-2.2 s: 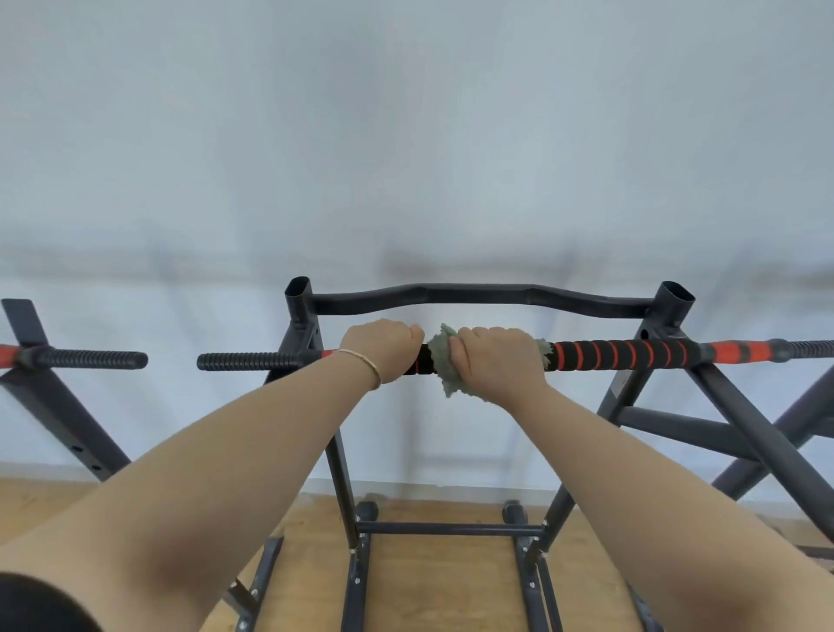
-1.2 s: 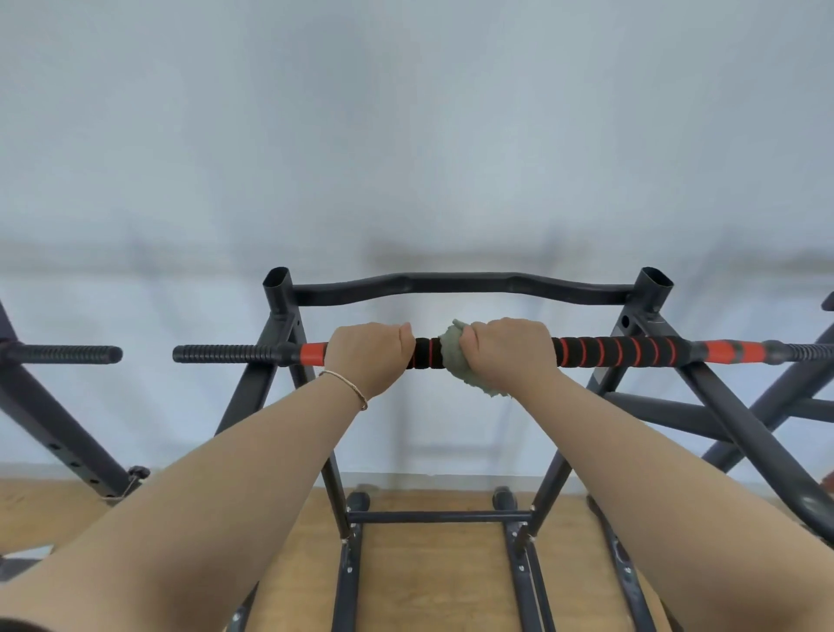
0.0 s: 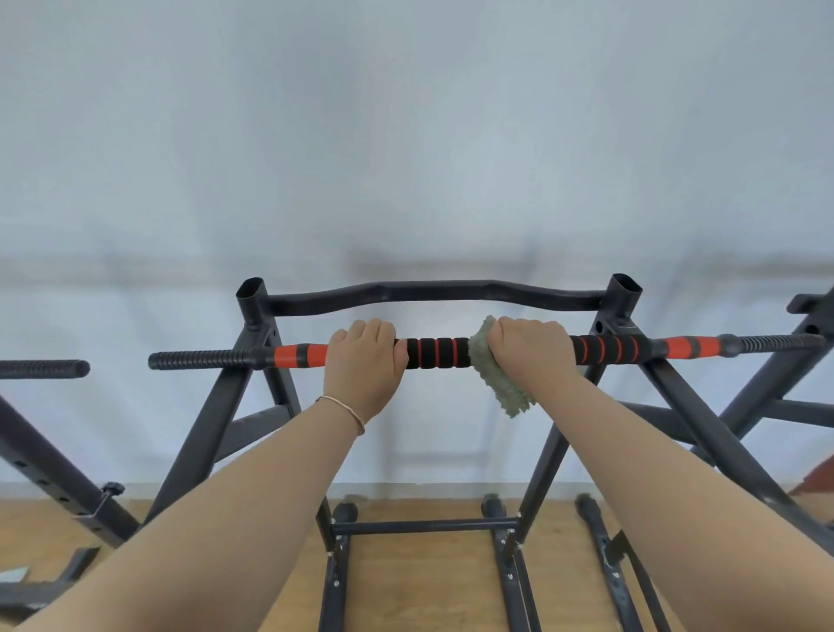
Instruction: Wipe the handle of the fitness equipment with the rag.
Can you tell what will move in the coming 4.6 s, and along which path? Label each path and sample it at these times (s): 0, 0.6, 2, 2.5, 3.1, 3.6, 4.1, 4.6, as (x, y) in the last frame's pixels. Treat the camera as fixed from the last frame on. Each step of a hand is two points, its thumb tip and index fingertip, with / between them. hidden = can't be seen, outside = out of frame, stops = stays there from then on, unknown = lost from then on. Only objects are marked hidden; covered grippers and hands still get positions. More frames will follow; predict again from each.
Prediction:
gray-green rag: (496, 373) (512, 376) (502, 380) (506, 365) (484, 383) (502, 333) (516, 361) (551, 343)
left hand: (396, 341)/(383, 352) (418, 348)/(416, 357) (409, 337)/(410, 327) (399, 344)/(410, 343) (408, 349)/(414, 343) (402, 359)/(406, 361) (450, 349)/(455, 347) (459, 332)/(469, 328)
right hand: (533, 358)/(521, 348) (492, 319)/(510, 344) (462, 317)/(465, 311) (476, 319)/(474, 342) (453, 351)/(484, 351) (509, 303)/(518, 317) (516, 334)/(518, 336) (547, 344)/(538, 339)

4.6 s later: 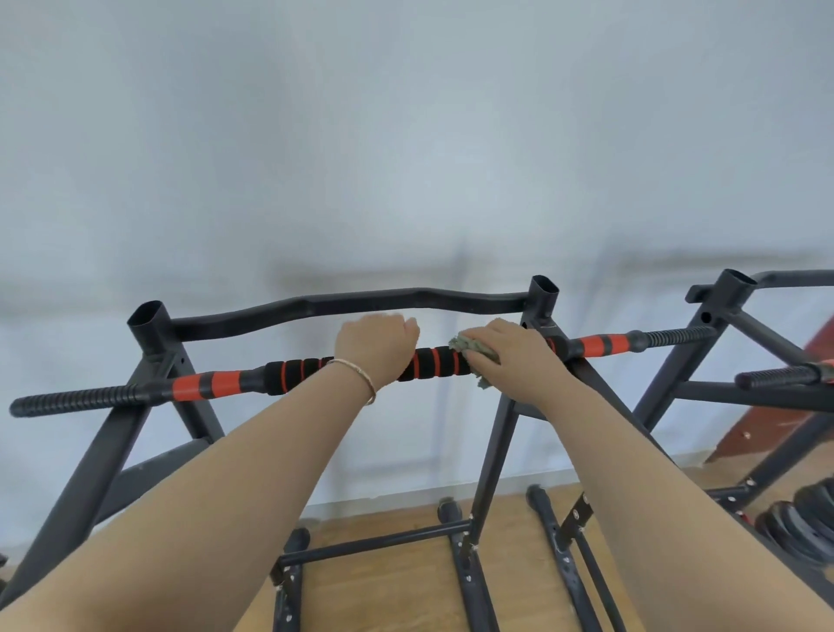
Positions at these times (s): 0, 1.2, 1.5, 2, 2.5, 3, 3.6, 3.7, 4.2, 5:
gray-green rag: (474, 349) (453, 382) (456, 357) (464, 342) (432, 363) (453, 335) (535, 366) (532, 362) (522, 346) (515, 362)
left hand: (383, 345)/(394, 340) (379, 368)/(386, 365) (380, 370)/(388, 370) (392, 369)/(401, 361) (348, 370)/(356, 358) (345, 367)/(354, 366) (446, 358)/(457, 351) (442, 360)/(454, 352) (444, 361)/(454, 358) (408, 366)/(420, 361)
right hand: (470, 350)/(463, 346) (454, 372)/(459, 365) (455, 336)/(471, 349) (490, 375)/(471, 350) (417, 356)/(424, 350) (461, 324)/(461, 312) (518, 326)/(533, 348) (506, 341)/(524, 360) (505, 312)/(520, 349) (481, 319)/(506, 349)

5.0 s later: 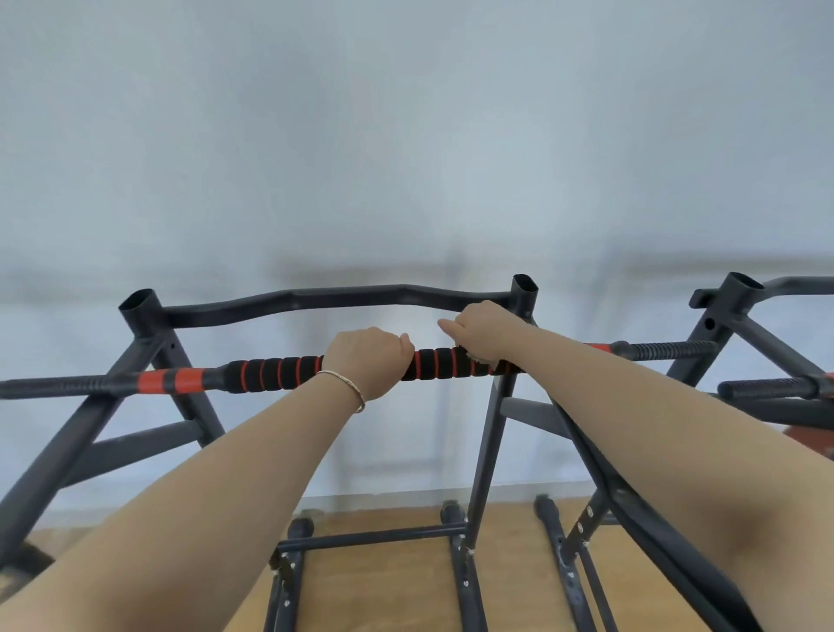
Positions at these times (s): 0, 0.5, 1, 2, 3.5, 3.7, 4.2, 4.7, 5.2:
gray-green rag: (482, 360) (428, 354) (435, 333) (338, 376) (283, 362) (257, 364) (168, 361) (73, 361) outside
left hand: (374, 360)/(384, 355) (329, 361)/(341, 352) (335, 364)/(341, 357) (226, 364)/(234, 359) (169, 349)/(183, 337) (134, 339)/(137, 351) (86, 379)/(94, 383) (21, 373)/(30, 380) outside
right hand: (449, 316)/(473, 347) (407, 356)/(438, 362) (420, 284)/(428, 329) (320, 332)/(325, 341) (277, 296)/(283, 340) (251, 299)/(255, 340) (186, 348)/(166, 325) (90, 345)/(96, 325) outside

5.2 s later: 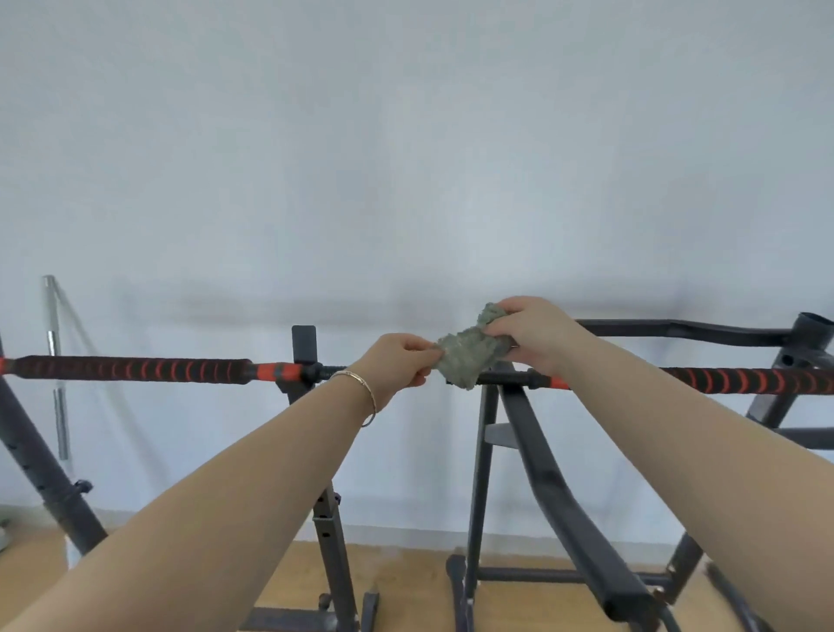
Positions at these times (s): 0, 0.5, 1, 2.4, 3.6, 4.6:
gray-green rag: (472, 351) (380, 370) (353, 368) (361, 397) (330, 393) (280, 352)
left hand: (438, 353)/(440, 359) (357, 376)/(357, 348) (319, 359)/(319, 330) (337, 400)/(347, 397) (271, 368)/(275, 366) (236, 342)/(238, 343)
right hand: (485, 334)/(479, 326) (393, 339)/(401, 337) (386, 341)/(392, 335) (357, 363)/(361, 371) (351, 381)/(343, 370) (263, 370)/(278, 337)

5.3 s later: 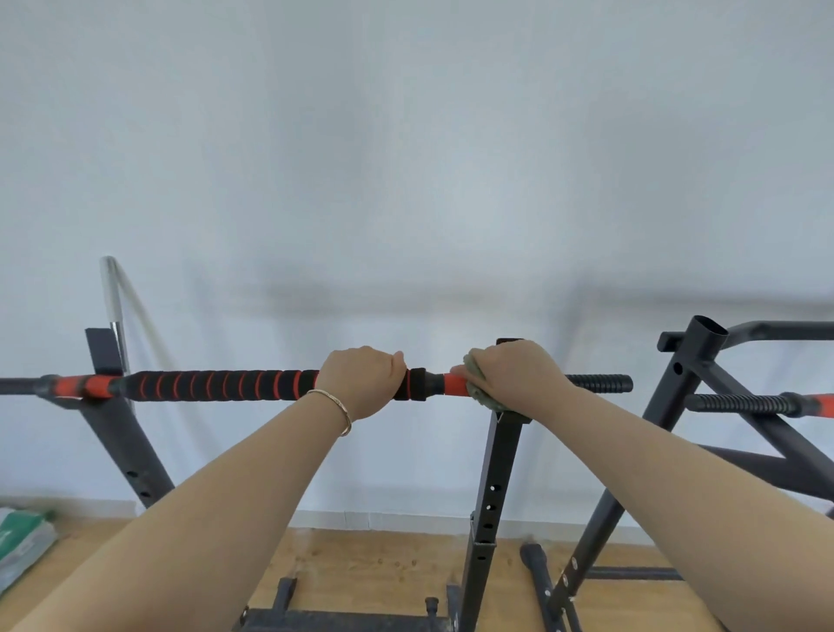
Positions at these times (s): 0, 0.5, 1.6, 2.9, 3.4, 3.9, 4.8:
gray-green rag: (480, 379) (443, 414) (423, 372) (376, 400) (393, 404) (378, 374) (336, 361)
left hand: (379, 375)/(382, 372) (361, 379)/(369, 377) (344, 381)/(355, 374) (311, 382)/(318, 379) (303, 386)/(311, 387) (358, 359)/(373, 348) (301, 305)/(294, 312)
right hand: (466, 375)/(486, 377) (437, 422)/(449, 395) (419, 340)/(424, 365) (353, 417)/(371, 382) (360, 354)/(368, 378) (384, 326)/(368, 304) (373, 304)/(374, 315)

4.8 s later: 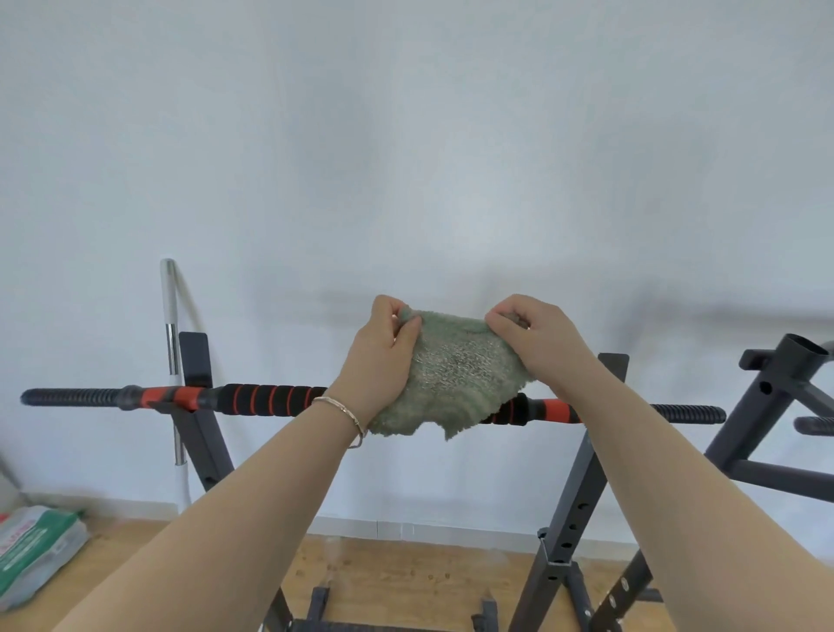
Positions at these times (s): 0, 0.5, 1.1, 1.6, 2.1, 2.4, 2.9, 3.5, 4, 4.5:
gray-green rag: (451, 373) (417, 418) (443, 429) (423, 412) (479, 414) (464, 414) (490, 433) (446, 406) (457, 406) (423, 377)
left hand: (416, 315)/(408, 322) (366, 357)/(352, 372) (354, 387)/(352, 392) (342, 387)/(352, 379) (381, 382)/(394, 379) (399, 391)/(407, 387) (383, 386)/(393, 383) (354, 393)/(364, 392) (355, 392)/(361, 404) (405, 359)/(403, 369)
right hand: (488, 315)/(489, 327) (414, 417)/(419, 381) (398, 415)/(423, 430) (438, 430)/(434, 394) (474, 431)/(474, 381) (446, 420)/(481, 397) (438, 387)/(483, 406) (427, 425)/(440, 390) (420, 361)/(431, 384) (439, 356)/(425, 322)

